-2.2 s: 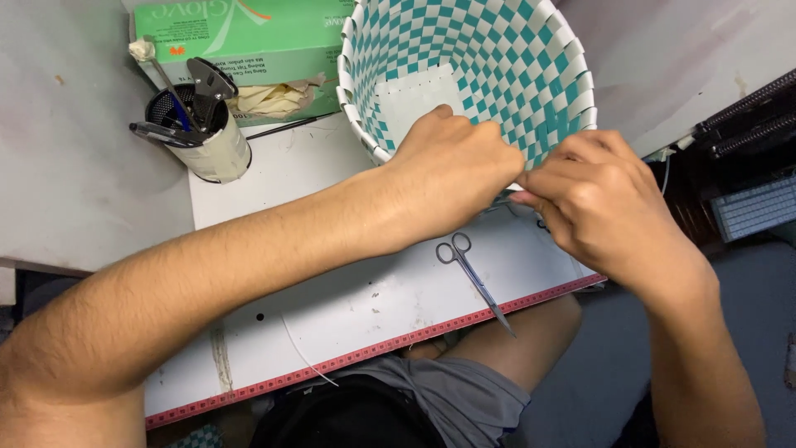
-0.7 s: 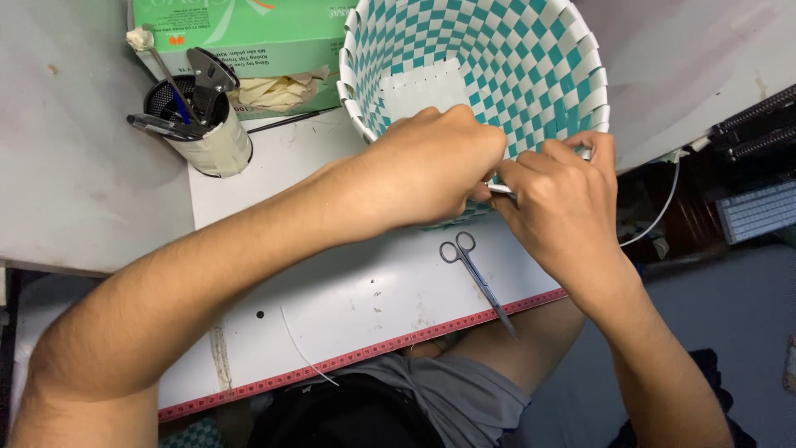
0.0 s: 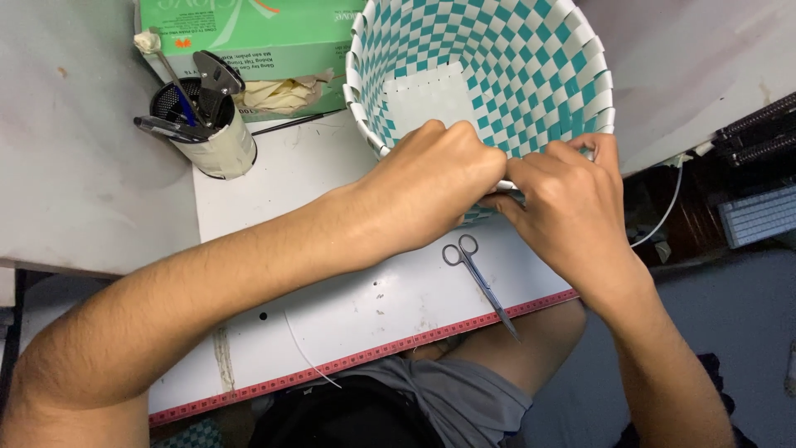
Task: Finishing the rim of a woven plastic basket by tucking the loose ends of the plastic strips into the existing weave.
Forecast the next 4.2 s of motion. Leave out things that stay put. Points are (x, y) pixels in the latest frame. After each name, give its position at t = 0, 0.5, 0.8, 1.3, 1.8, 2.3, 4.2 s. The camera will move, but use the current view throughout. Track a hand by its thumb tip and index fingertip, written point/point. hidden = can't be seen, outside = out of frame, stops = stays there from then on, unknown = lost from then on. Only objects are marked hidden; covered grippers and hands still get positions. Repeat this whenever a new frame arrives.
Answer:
left hand: (460, 177)/(461, 190) (466, 174)/(472, 188) (449, 194)/(466, 202) (441, 197)/(460, 197) (478, 163)/(471, 185) (478, 154)/(474, 187) (463, 158)/(454, 164)

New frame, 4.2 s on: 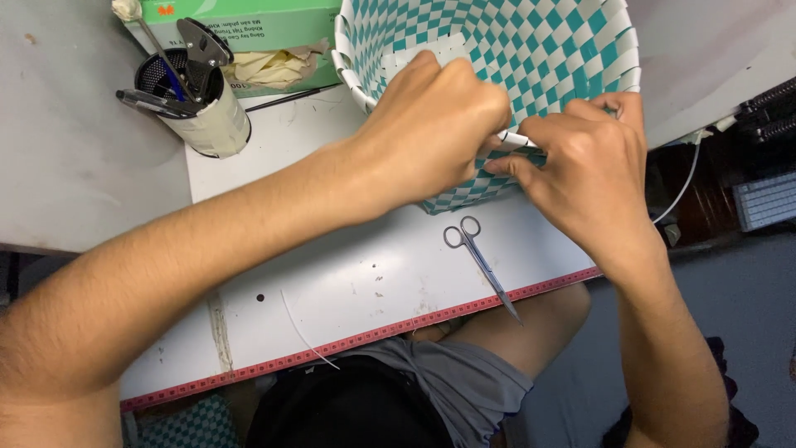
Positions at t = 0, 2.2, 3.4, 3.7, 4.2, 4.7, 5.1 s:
teal and white woven plastic basket: (491, 60) (497, 168) (433, 98) (432, 101) (432, 108) (441, 100) (462, 87)
left hand: (469, 137)/(458, 143) (600, 15)/(596, 37) (427, 209)/(408, 241) (425, 210)/(409, 241) (442, 190)/(420, 221) (421, 159)/(430, 189) (490, 128)/(469, 150)
right hand: (487, 163)/(537, 166) (597, 40)/(653, 35) (444, 239)/(456, 230) (439, 240)/(455, 230) (451, 219)/(466, 224) (473, 196)/(495, 217) (516, 170)/(537, 172)

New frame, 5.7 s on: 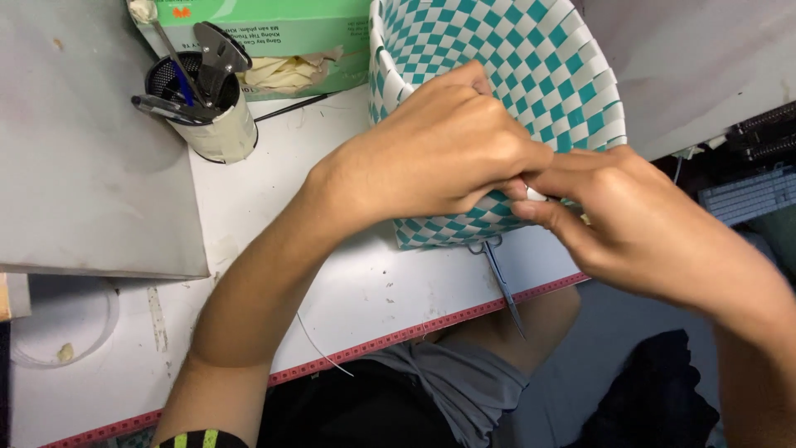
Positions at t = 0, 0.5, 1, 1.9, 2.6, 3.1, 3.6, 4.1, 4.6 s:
teal and white woven plastic basket: (500, 90) (488, 90) (486, 90) (489, 85) (480, 96) (493, 101) (496, 92) stops
left hand: (507, 157)/(499, 179) (465, 156)/(468, 189) (456, 155)/(475, 167) (517, 184)/(470, 191) (473, 207)/(489, 206) (470, 216)/(476, 234) (476, 210)/(472, 243) (478, 211)/(480, 232) (488, 193)/(480, 226)
right hand: (521, 209)/(525, 211) (524, 201)/(554, 215) (515, 182)/(541, 204) (473, 221)/(524, 200) (518, 213)/(518, 216) (532, 238)/(547, 251) (533, 225)/(552, 253) (538, 215)/(540, 235) (572, 209)/(536, 230)

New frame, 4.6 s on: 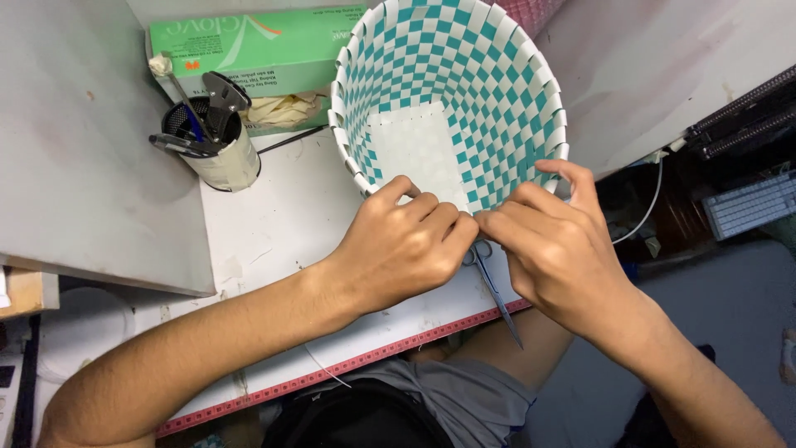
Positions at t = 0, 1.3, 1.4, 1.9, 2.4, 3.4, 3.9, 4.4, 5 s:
left hand: (446, 203)/(442, 234) (441, 206)/(437, 239) (443, 207)/(440, 238) (411, 231)/(438, 232) (415, 221)/(436, 229) (425, 195)/(406, 195) (433, 190)/(413, 193) (444, 192)/(418, 205) (449, 189)/(422, 198)
right hand: (523, 213)/(493, 235) (519, 214)/(503, 253) (520, 216)/(499, 250) (473, 228)/(487, 239) (479, 239)/(481, 219) (470, 210)/(482, 211) (471, 200)/(478, 191) (469, 187)/(491, 215) (448, 215)/(483, 205)

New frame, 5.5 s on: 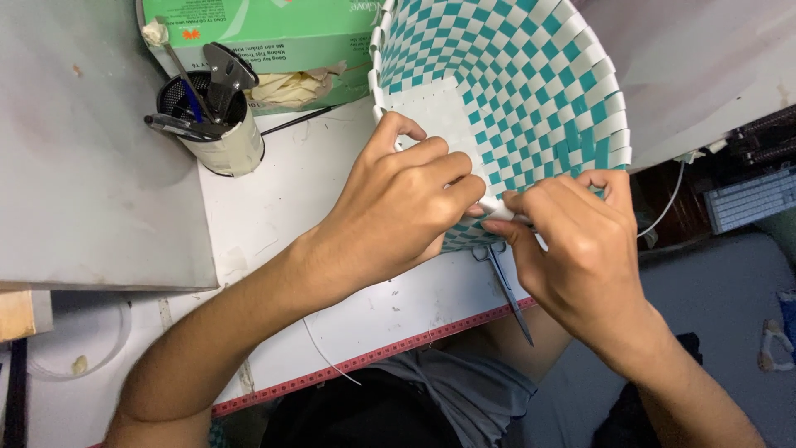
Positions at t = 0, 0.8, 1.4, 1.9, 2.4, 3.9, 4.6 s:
left hand: (466, 184)/(457, 197) (442, 181)/(448, 203) (441, 191)/(450, 204) (444, 186)/(458, 199) (437, 189)/(457, 206) (457, 200)/(469, 215) (447, 210)/(468, 216)
right hand: (493, 203)/(515, 215) (491, 209)/(513, 212) (499, 204)/(518, 230) (497, 198)/(505, 194) (498, 218)/(526, 224) (501, 222)/(523, 244) (519, 208)/(509, 233)

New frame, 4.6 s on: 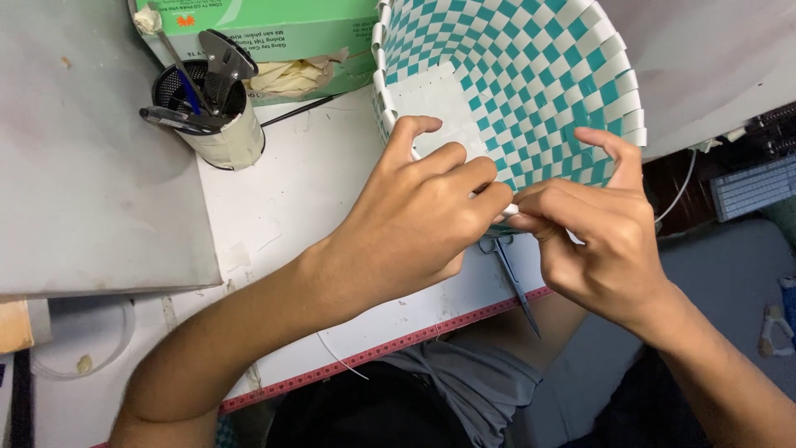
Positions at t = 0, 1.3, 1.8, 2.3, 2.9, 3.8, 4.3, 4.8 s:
teal and white woven plastic basket: (507, 95) (509, 94) (515, 96) (516, 97) (521, 96) (505, 101) (527, 97) (526, 97)
left hand: (454, 201)/(477, 208) (487, 177)/(498, 198) (503, 183)/(509, 211) (500, 181)/(503, 209) (533, 182)/(520, 204) (514, 179)/(498, 209) (556, 192)/(564, 186) (557, 178)/(535, 211)
right hand: (531, 198)/(520, 225) (523, 207)/(528, 210) (555, 206)/(532, 232) (559, 196)/(532, 221) (528, 212)/(539, 201) (527, 224)/(549, 206) (566, 199)/(560, 222) (561, 198)/(554, 225)

